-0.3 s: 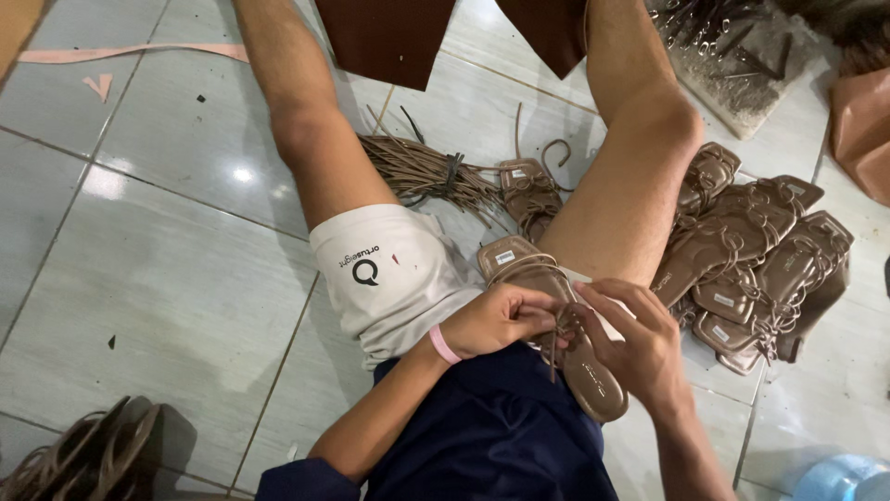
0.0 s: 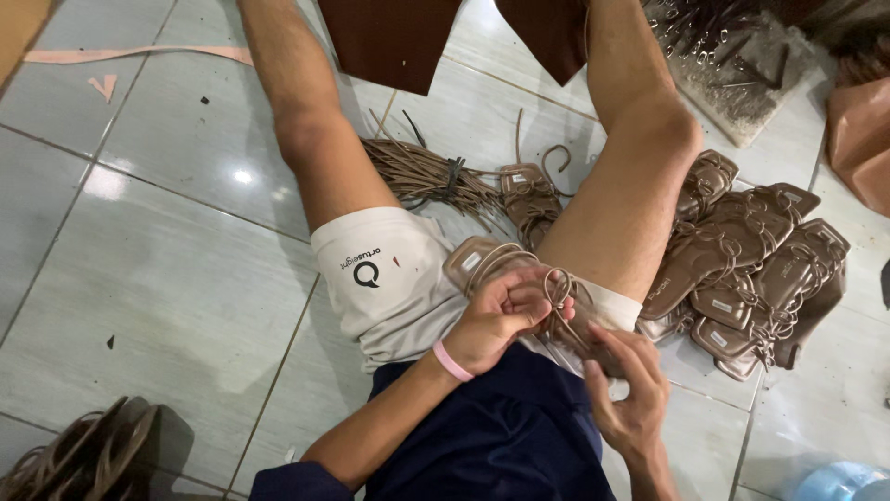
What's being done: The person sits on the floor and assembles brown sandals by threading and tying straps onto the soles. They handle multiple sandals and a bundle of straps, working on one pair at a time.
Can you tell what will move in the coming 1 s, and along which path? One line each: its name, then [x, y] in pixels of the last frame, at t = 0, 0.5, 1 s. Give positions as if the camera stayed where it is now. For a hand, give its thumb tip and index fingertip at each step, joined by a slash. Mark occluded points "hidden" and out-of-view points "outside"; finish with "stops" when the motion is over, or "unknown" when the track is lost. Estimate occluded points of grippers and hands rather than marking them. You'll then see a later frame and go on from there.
left hand: [546, 308]/[560, 278] [540, 308]/[532, 287] [548, 304]/[535, 278]
right hand: [589, 358]/[597, 326] [573, 362]/[580, 352] [597, 324]/[582, 307]

